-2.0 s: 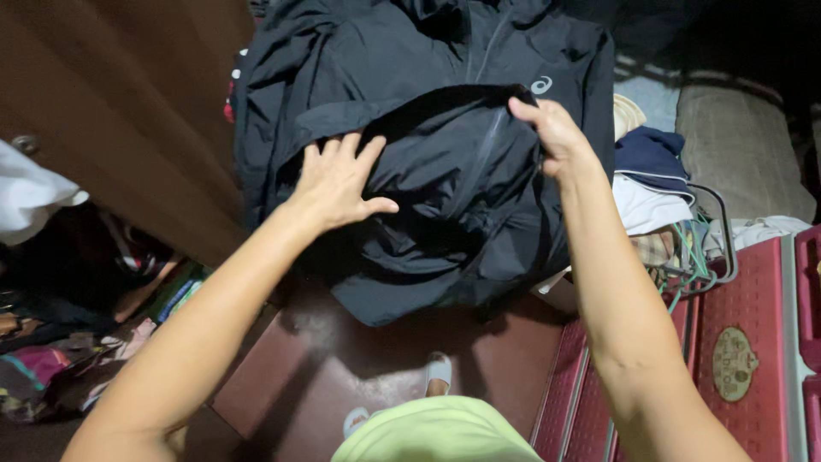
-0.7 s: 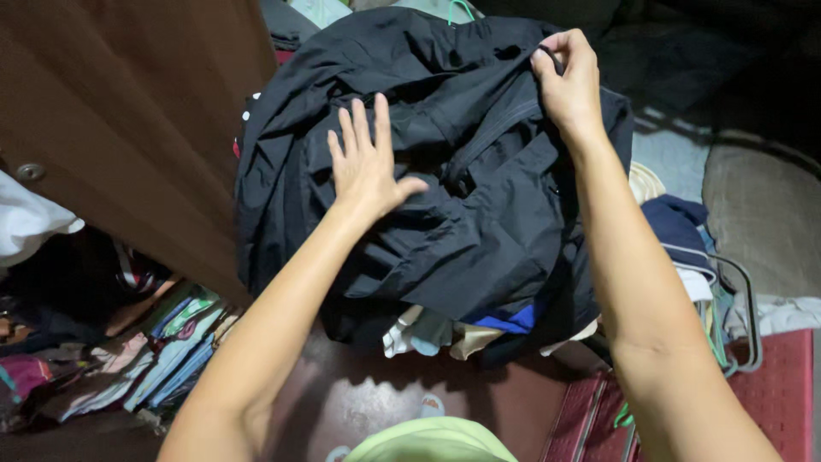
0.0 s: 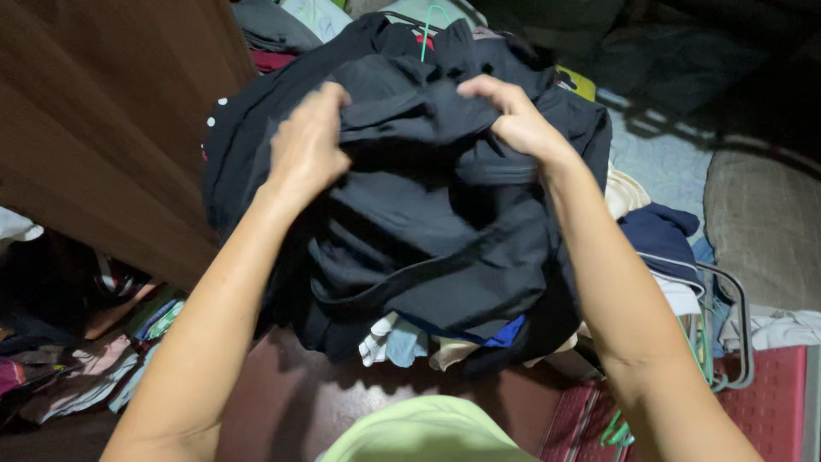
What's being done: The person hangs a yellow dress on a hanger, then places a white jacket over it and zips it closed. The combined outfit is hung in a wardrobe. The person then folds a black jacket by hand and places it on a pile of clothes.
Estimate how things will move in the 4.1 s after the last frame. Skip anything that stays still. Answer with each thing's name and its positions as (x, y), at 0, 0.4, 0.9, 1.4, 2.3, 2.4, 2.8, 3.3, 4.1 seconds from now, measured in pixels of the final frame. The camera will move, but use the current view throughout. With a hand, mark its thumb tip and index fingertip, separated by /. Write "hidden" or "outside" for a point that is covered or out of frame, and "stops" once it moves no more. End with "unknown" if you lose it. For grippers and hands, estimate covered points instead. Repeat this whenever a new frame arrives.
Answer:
black zip jacket: (430, 193) (436, 216) (374, 236) (340, 281) (473, 371) (478, 370) (468, 368) (444, 385) (465, 368)
left hand: (334, 154)/(337, 105) (332, 202)/(349, 178) (309, 199)/(325, 189) (282, 206)/(289, 164) (415, 352)/(448, 342) (416, 353)/(446, 344) (459, 309)/(462, 288) (456, 314)/(463, 311) (428, 323)/(440, 321)
right hand: (475, 128)/(452, 102) (443, 186)/(428, 178) (398, 223)/(392, 205) (431, 235)/(426, 215) (530, 288)/(494, 290) (547, 299)/(510, 293) (524, 323)/(491, 315) (478, 334)/(480, 308) (505, 333)/(499, 314)

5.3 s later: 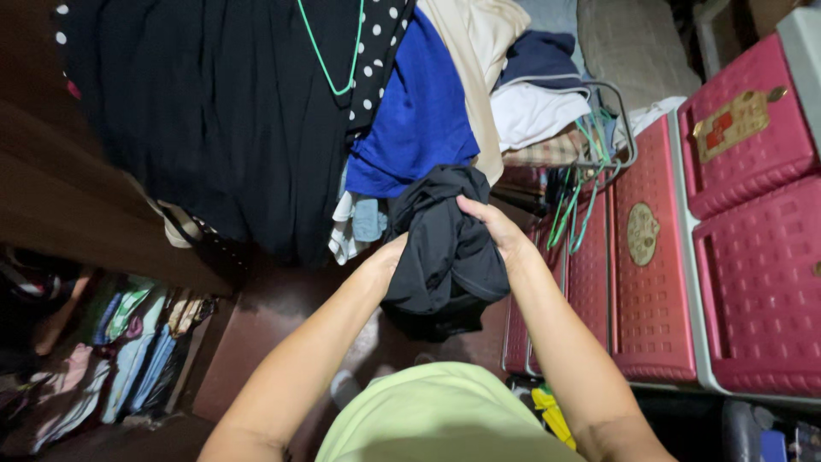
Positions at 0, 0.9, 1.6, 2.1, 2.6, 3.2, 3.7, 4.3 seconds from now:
black zip jacket: (443, 246) (443, 209) (446, 239) (439, 232) (434, 215) (466, 214) (438, 214) (409, 234)
left hand: (452, 237)/(461, 238) (393, 194)/(412, 171) (425, 218)/(415, 213) (401, 167)/(399, 163) (443, 136)/(441, 124) (443, 192)/(447, 198) (434, 169)/(433, 165) (400, 177)/(399, 176)
right hand: (459, 201)/(440, 209) (498, 152)/(455, 162) (472, 185)/(455, 191) (475, 195)/(455, 200) (463, 167)/(462, 148) (529, 142)/(512, 147) (485, 199)/(476, 189) (438, 221)/(440, 208)

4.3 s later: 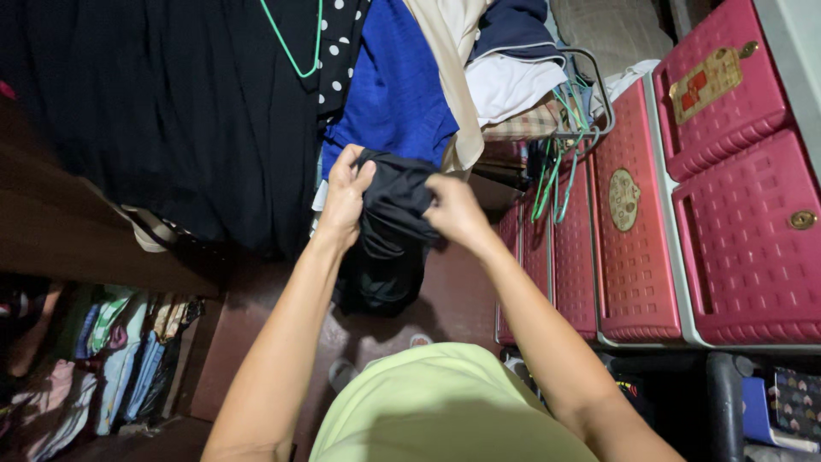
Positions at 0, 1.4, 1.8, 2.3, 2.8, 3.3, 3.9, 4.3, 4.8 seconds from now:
black zip jacket: (391, 221) (411, 225) (408, 222) (414, 218) (408, 202) (420, 175) (435, 164) (410, 163) (432, 123)
left hand: (375, 163)/(374, 162) (378, 171)/(393, 164) (378, 171)/(397, 166) (396, 171)/(412, 167) (395, 133)/(413, 126) (385, 113)/(396, 96) (436, 208)/(385, 141) (372, 10)/outside (423, 163)/(426, 124)
right hand: (420, 204)/(420, 190) (430, 197)/(439, 175) (423, 206)/(425, 182) (451, 166)/(447, 158) (419, 234)/(419, 180) (466, 165)/(454, 141) (488, 81)/(478, 73) (418, 215)/(428, 167) (477, 107)/(446, 90)

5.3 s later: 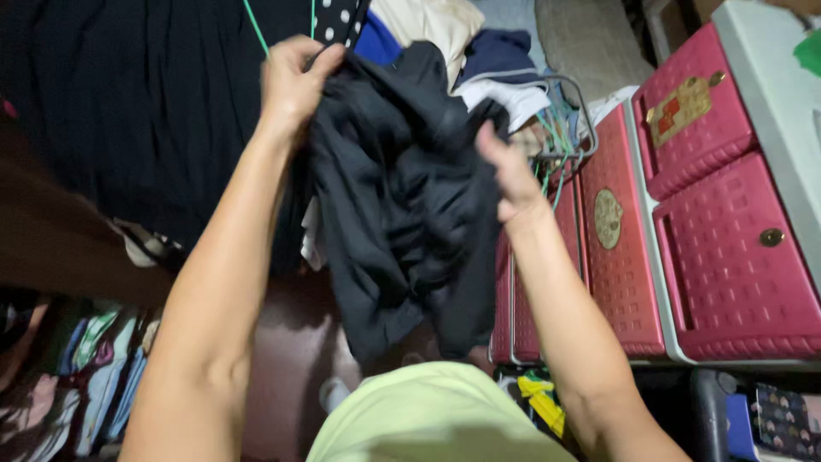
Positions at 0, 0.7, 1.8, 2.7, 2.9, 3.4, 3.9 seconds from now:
black zip jacket: (404, 193) (390, 184) (407, 166) (465, 198) (457, 180) (493, 198) (463, 179)
left hand: (349, 53)/(340, 61) (270, 86)/(284, 66) (359, 148)/(359, 145) (362, 114)/(376, 122) (376, 81)/(392, 84) (429, 217)/(437, 202) (388, 96)/(392, 90)
right hand: (487, 132)/(458, 125) (543, 150)/(529, 145) (598, 64)/(616, 63) (578, 136)/(569, 138) (546, 148)/(573, 115) (590, 83)/(590, 53) (599, 129)/(600, 91)

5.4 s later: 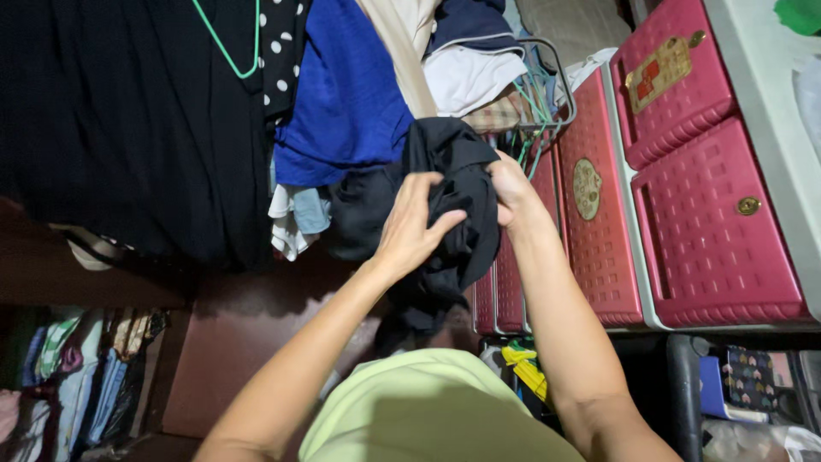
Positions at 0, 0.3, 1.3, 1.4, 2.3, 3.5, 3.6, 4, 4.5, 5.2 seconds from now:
black zip jacket: (443, 212) (442, 223) (448, 242) (460, 240) (468, 227) (463, 236) (462, 239) (432, 226) (444, 216) (304, 219)
left hand: (453, 214)/(434, 183) (379, 149)/(384, 152) (474, 168)/(479, 180) (463, 179)/(473, 191) (440, 229)/(441, 229) (451, 234)/(440, 226) (448, 242)/(439, 235) (357, 102)/(363, 115) (184, 162)/(132, 147) (262, 223)/(269, 185)
right hand: (474, 155)/(461, 149) (483, 177)/(470, 167) (480, 188)/(479, 174) (494, 181)/(485, 174) (511, 174)/(497, 171) (490, 190)/(465, 188) (492, 187)/(465, 187) (493, 193)/(483, 195) (559, 148)/(557, 162) (308, 128)/(310, 135)

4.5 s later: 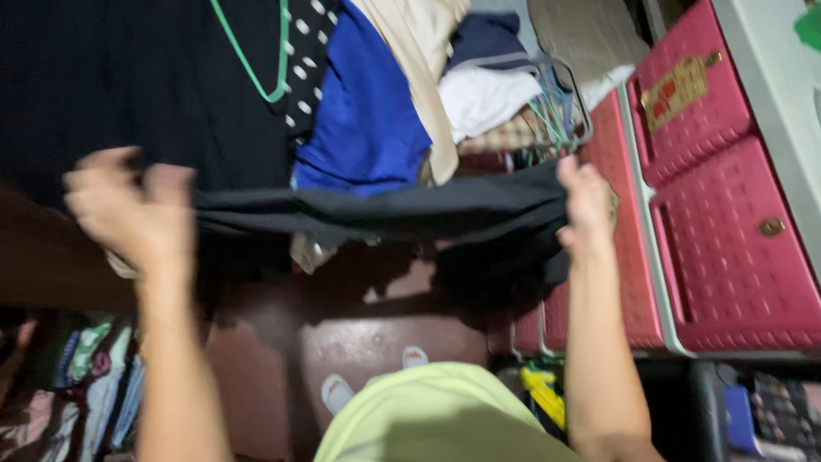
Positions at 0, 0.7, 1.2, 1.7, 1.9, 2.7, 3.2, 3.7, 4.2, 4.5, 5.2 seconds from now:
black zip jacket: (449, 225) (315, 228) (284, 227) (311, 201) (355, 185) (402, 162) (460, 160) (468, 165) (464, 152) (415, 60) (314, 81)
green wire hanger: (260, 41) (260, 41) outside outside outside (560, 47) (587, 172) (529, 178) hidden hidden hidden
left hand: (205, 174)/(159, 160) (275, 232)/(282, 197) (238, 202)/(230, 170) (277, 160)/(279, 152) (320, 133)/(325, 124) (382, 126)/(392, 116) (453, 122)/(465, 110) (456, 136)/(466, 126) (450, 107)/(458, 87) outside (376, 27)/(367, 25)
right hand: (561, 159)/(560, 172) (320, 142)/(321, 149) (286, 61)/(292, 54) (385, 25)/(374, 29) (490, 65)/(486, 62) (571, 126)/(576, 108) (634, 222)/(627, 213) (534, 217)/(539, 211) (494, 182)/(495, 171) (514, 30)/(521, 18) (399, 5)/outside

